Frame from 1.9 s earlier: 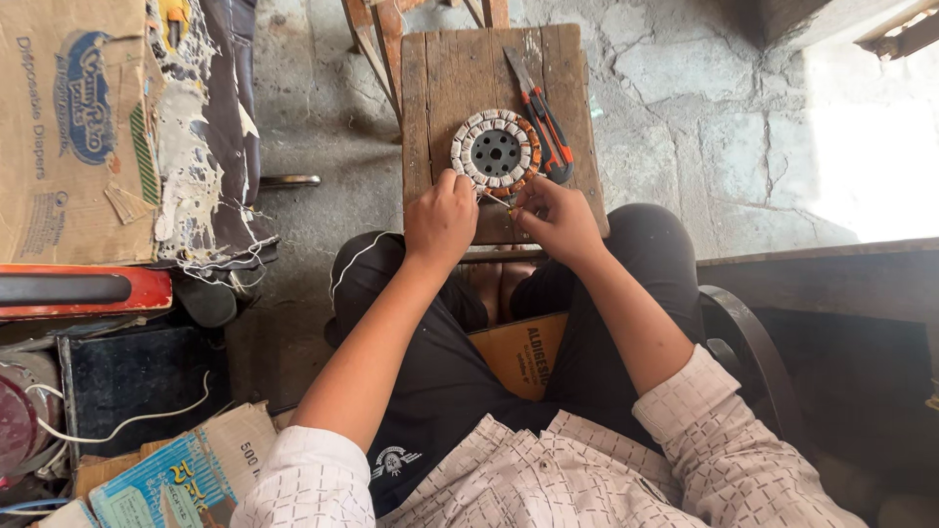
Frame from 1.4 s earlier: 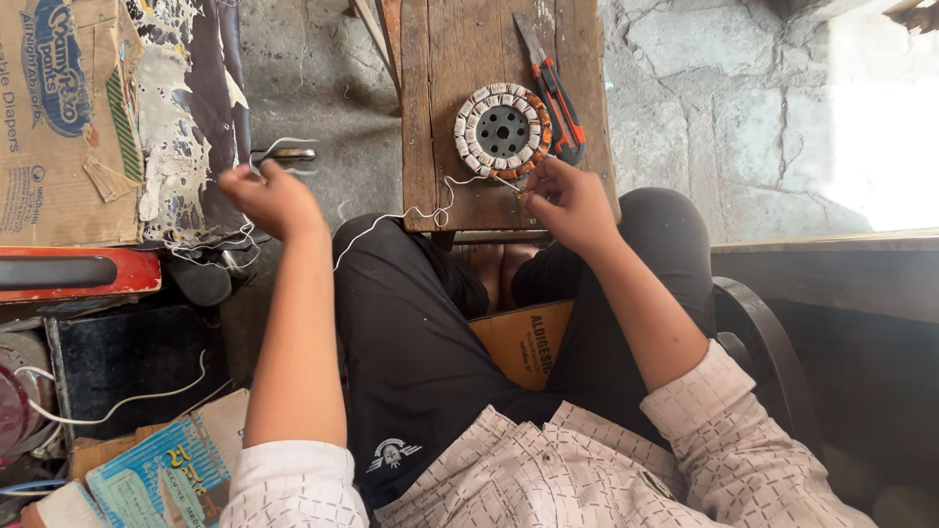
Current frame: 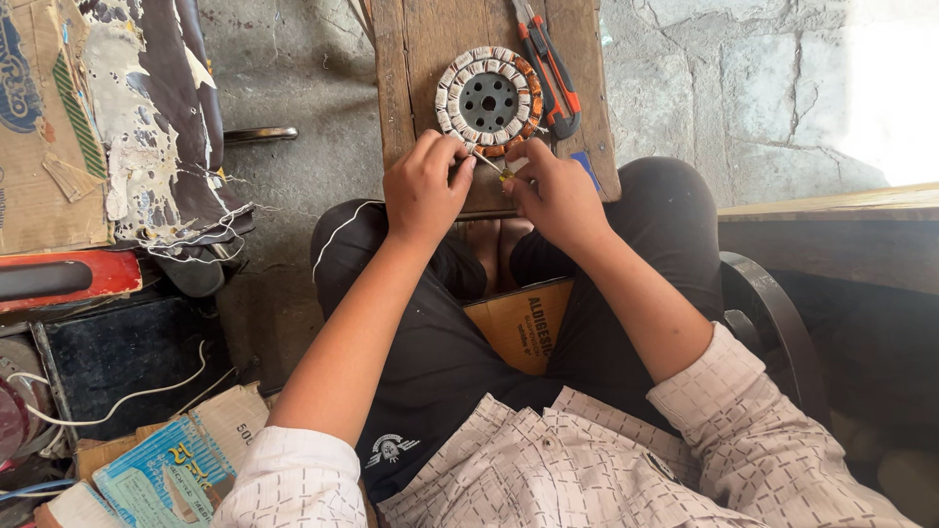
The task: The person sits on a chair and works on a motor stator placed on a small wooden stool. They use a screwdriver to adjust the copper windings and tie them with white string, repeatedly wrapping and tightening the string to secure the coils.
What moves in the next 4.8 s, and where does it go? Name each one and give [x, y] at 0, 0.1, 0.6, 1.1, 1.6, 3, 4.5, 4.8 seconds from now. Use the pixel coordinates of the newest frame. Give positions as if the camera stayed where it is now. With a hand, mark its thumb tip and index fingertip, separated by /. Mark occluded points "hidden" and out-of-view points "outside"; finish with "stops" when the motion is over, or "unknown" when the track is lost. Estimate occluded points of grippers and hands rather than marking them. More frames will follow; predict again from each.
small yellow-handled screwdriver: [506, 176] [507, 172] [510, 175] [506, 173] [490, 182] [538, 181] [515, 162] [508, 165]
white string: [345, 223] [345, 224] [345, 222] [344, 220] [346, 221] [477, 193] stops
left hand: [471, 159]/[460, 155] [471, 160]/[460, 147] [474, 164]/[469, 139] [471, 166]/[468, 139] [474, 170]/[468, 138] [472, 166]/[475, 142] [393, 126]/[391, 114] [403, 127]/[402, 118]
right hand: [511, 184]/[514, 164] [517, 182]/[510, 163] [508, 181]/[511, 168] [506, 179]/[503, 169] [494, 191]/[486, 173] [544, 191]/[543, 175] [509, 167]/[507, 152] [503, 171]/[504, 157]

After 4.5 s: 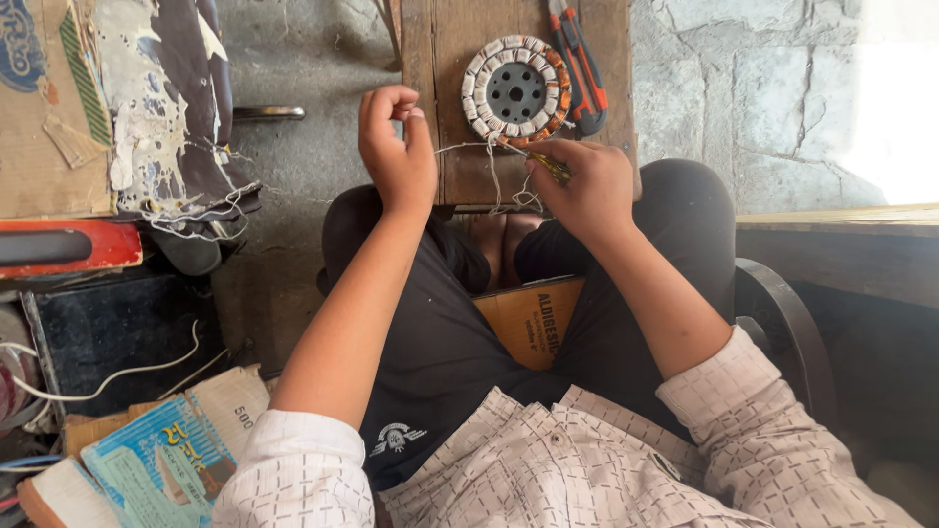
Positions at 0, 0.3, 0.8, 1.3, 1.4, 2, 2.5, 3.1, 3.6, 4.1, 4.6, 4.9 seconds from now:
small yellow-handled screwdriver: [537, 158] [529, 162] [489, 239] hidden hidden hidden [533, 163] [529, 147] [531, 150] [535, 143] [558, 123] [533, 151]
white string: [494, 179] [495, 181] [486, 184] [487, 302] [488, 305] [472, 266] [470, 212] [471, 205] [364, 95] [298, 227] [360, 192] [465, 150]
left hand: [415, 113]/[413, 101] [425, 115]/[425, 105] [413, 111]/[412, 101] [479, 135]/[463, 154] [497, 155]/[472, 170] [474, 144]/[470, 157] [479, 146]/[473, 159] [481, 125]/[479, 141] [215, 88]/[208, 99] outside [487, 142]/[470, 140] [458, 134]/[448, 140]
right hand: [531, 163]/[530, 148] [524, 167]/[526, 153] [489, 262]/[500, 255] [541, 502]/[572, 507] [547, 493]/[552, 501] [534, 384]/[530, 377] [536, 162]/[537, 154] [536, 143]/[529, 131] [535, 145]/[528, 136] [542, 135]/[539, 130] [567, 132]/[570, 113] [533, 161]/[537, 143]

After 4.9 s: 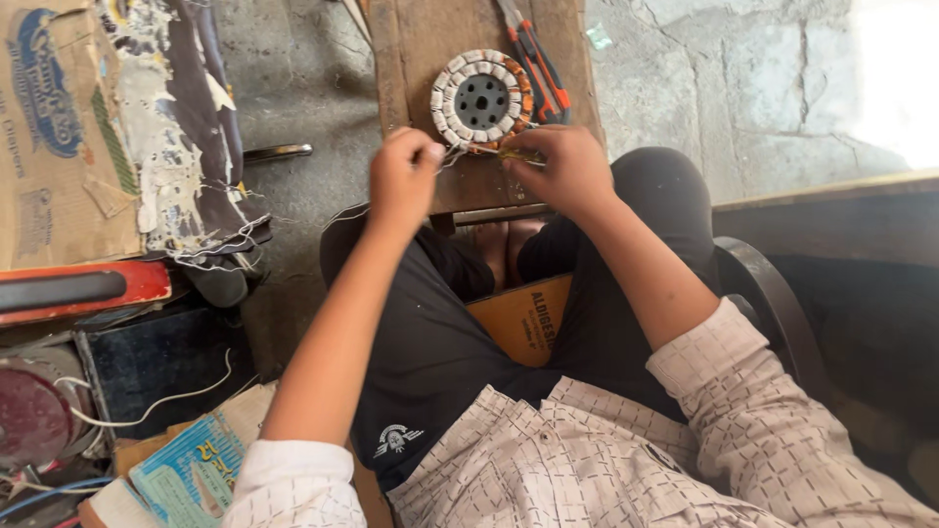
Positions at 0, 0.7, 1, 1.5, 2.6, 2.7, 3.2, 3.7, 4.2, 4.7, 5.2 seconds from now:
small yellow-handled screwdriver: [508, 154] [508, 159] [508, 159] [512, 154] [514, 159] [514, 160] [516, 160] [517, 156] [539, 156] [537, 156] [543, 145]
white string: [445, 161] [373, 199] [377, 209] [415, 185] [341, 220] stops
left hand: [436, 147]/[428, 153] [258, 164]/[262, 153] [183, 239]/[181, 239] [376, 146]/[371, 142] [470, 147]/[467, 139] [472, 147]/[468, 139] [474, 150]/[470, 139] [473, 150]/[469, 137] [477, 152]/[465, 150] [465, 142]/[462, 143] [441, 124]/[443, 119]
right hand: [508, 164]/[511, 146] [510, 163]/[516, 153] [511, 161]/[514, 150] [514, 160]/[522, 151] [517, 163]/[524, 153] [517, 165]/[524, 154] [515, 166]/[521, 151] [517, 164]/[521, 149] [538, 162]/[543, 156] [539, 163]/[544, 155] [542, 153]/[546, 142]

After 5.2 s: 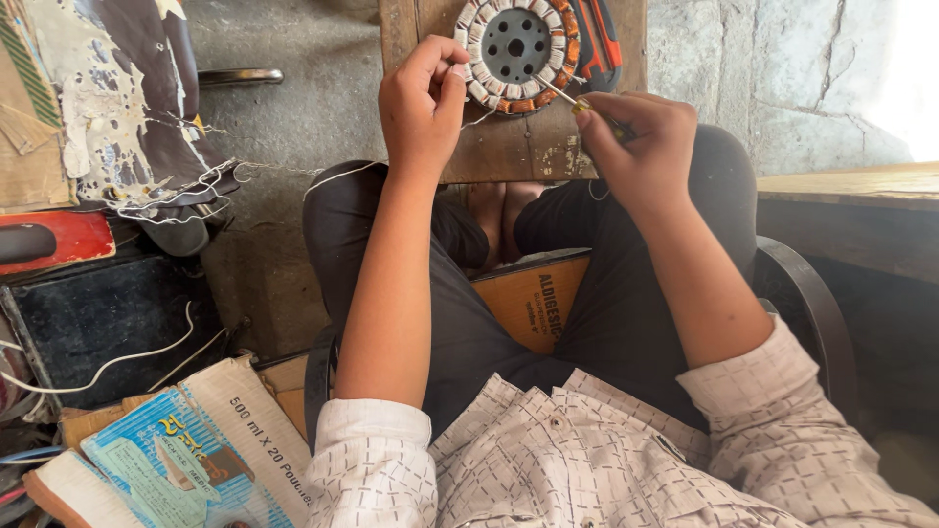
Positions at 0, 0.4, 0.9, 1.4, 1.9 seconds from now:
small yellow-handled screwdriver: [580, 107] [559, 123] [540, 122] [538, 124] [532, 124]
left hand: [460, 66]/[463, 61] [455, 65]/[461, 59] [457, 64]/[462, 58] [462, 60]/[457, 41] [461, 48]/[449, 49]
right hand: [578, 117]/[583, 103] [571, 121]/[575, 108] [548, 126]/[554, 113] [545, 128]/[550, 120] [536, 130]/[541, 122]

